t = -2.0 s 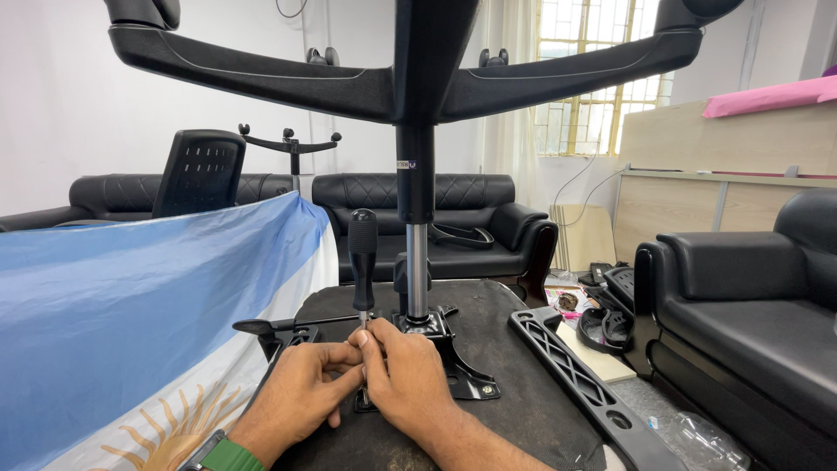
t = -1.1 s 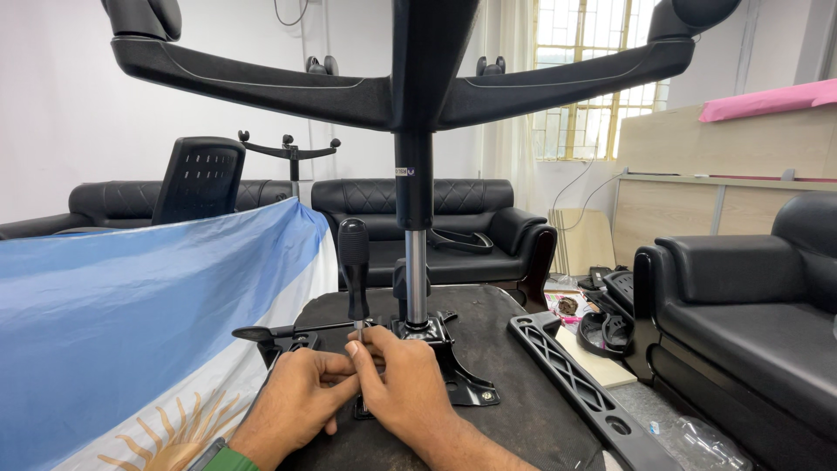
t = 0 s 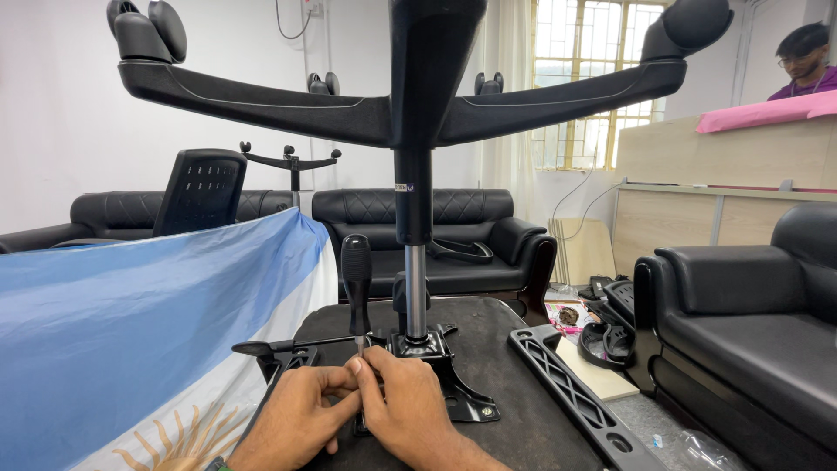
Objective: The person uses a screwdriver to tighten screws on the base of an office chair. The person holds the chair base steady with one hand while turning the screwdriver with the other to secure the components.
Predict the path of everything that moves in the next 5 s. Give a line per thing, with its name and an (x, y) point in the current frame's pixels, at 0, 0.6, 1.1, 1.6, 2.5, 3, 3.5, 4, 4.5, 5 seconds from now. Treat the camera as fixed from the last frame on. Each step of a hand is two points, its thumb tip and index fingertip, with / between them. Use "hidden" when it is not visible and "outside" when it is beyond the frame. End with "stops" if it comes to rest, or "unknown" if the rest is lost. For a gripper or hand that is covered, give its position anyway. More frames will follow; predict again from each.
black-handled screwdriver: (358, 322) (358, 321) (356, 325) (368, 323) (356, 318) (363, 314) (378, 308) (391, 303) (378, 328) (401, 356)
small metal screw: hidden hidden hidden hidden hidden hidden (358, 417) (349, 398) stops
left hand: (365, 389)/(365, 401) (365, 387)/(366, 393) (361, 386)/(356, 411) (368, 393)/(365, 394) (368, 390)/(359, 396) (373, 407)/(369, 397) (369, 396)/(356, 399) (355, 374)/(350, 376) stops
right hand: (357, 364)/(361, 378) (355, 363)/(359, 380) (354, 368)/(361, 380) (353, 361)/(363, 373) (355, 365)/(359, 372) (360, 357)/(362, 367) (364, 350)/(367, 357) (373, 349)/(368, 350) (357, 359)/(362, 354) (359, 353)/(368, 370)

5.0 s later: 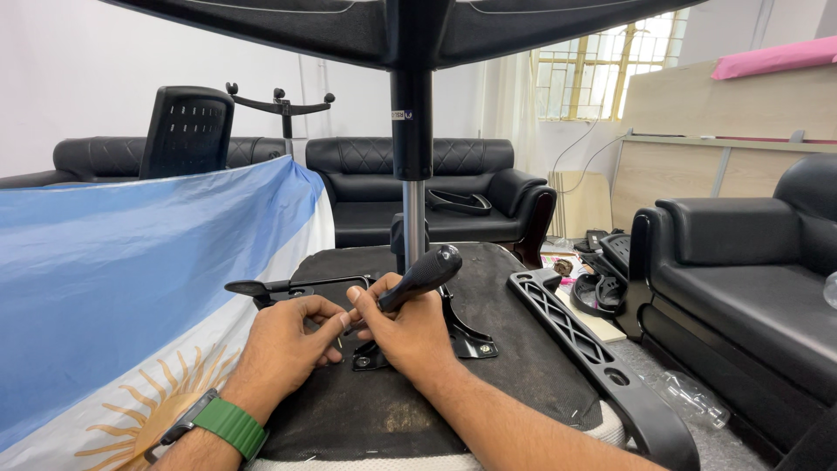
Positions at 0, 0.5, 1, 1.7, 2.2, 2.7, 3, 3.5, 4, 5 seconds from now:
black-handled screwdriver: (394, 297) (399, 289) (391, 283) (313, 324) (297, 353) (261, 353) (191, 370) (123, 415) (139, 415) (150, 427)
small metal screw: (339, 343) (341, 351) (314, 330) (219, 346) (205, 356) (146, 392) (146, 397) hidden hidden hidden
left hand: (348, 316)/(343, 321) (355, 324)/(346, 325) (321, 309)/(319, 307) (213, 324)/(212, 330) (196, 334)/(200, 331) (139, 368)/(151, 377) (133, 379)/(144, 389) outside outside outside
right hand: (351, 291)/(360, 309) (363, 273)/(367, 304) (388, 255)/(384, 291) (334, 318)/(340, 311) (307, 372)/(309, 347) (273, 374)/(272, 347) (208, 390)/(202, 360) (149, 431)/(148, 399) (167, 428)/(168, 399) (177, 440)/(181, 412)

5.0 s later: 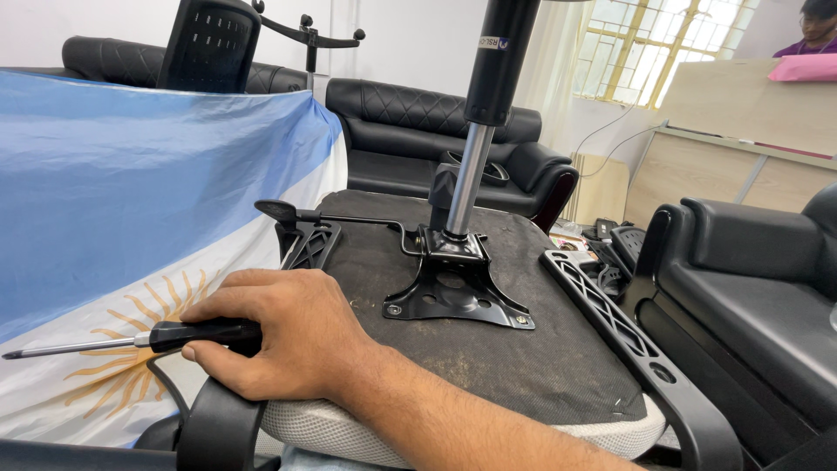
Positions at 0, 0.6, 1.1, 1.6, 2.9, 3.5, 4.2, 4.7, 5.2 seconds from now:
black-handled screwdriver: (167, 338) (242, 300) (409, 267) (523, 244) (555, 224) (565, 221) (549, 228) (544, 228) (540, 234)
left hand: (53, 379)/(55, 385) (72, 265)/(85, 255) (388, 261)/(391, 270) (493, 253)/(484, 251) (516, 281)/(512, 272) (514, 288)/(520, 283) (531, 304)/(525, 297) (530, 307)/(521, 304) (527, 308)/(513, 305)
right hand: (195, 356)/(201, 329) (262, 320)/(265, 286) (441, 253)/(452, 224) (568, 209)/(582, 221) (528, 227)/(528, 234) (539, 229)/(544, 223) (527, 239)/(532, 242) (523, 240)/(532, 235) (518, 241)/(538, 244)

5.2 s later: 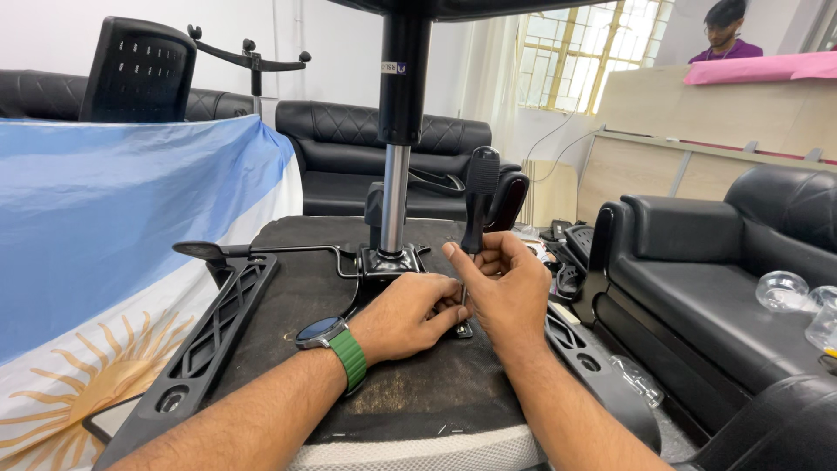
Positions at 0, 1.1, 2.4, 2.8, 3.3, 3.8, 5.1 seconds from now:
right hand: (451, 250)/(471, 250) (457, 255)/(475, 269) (466, 240)/(474, 235) (473, 239)/(465, 244) (466, 245)/(478, 245) (470, 246)/(485, 245) (470, 244)/(467, 240)

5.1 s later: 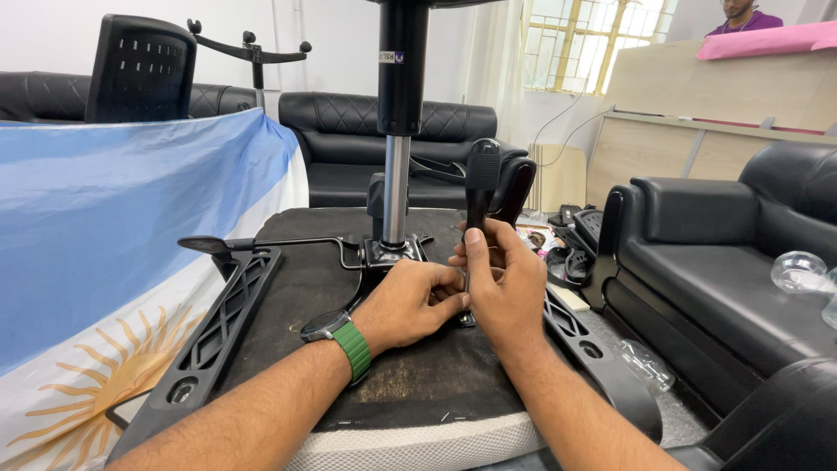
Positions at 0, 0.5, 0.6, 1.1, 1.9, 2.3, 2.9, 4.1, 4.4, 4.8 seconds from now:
black-handled screwdriver: (473, 225) (477, 226) (476, 226) (471, 232) (489, 236) (481, 235) (471, 230) stops
right hand: (470, 231)/(467, 228) (472, 232)/(467, 225) (471, 233)/(468, 226) (477, 233)/(476, 227) (470, 234)/(474, 240) (462, 242)/(480, 249) (457, 256)/(459, 268) (467, 264)/(460, 268) (466, 264)/(469, 269) (473, 261)/(465, 264)

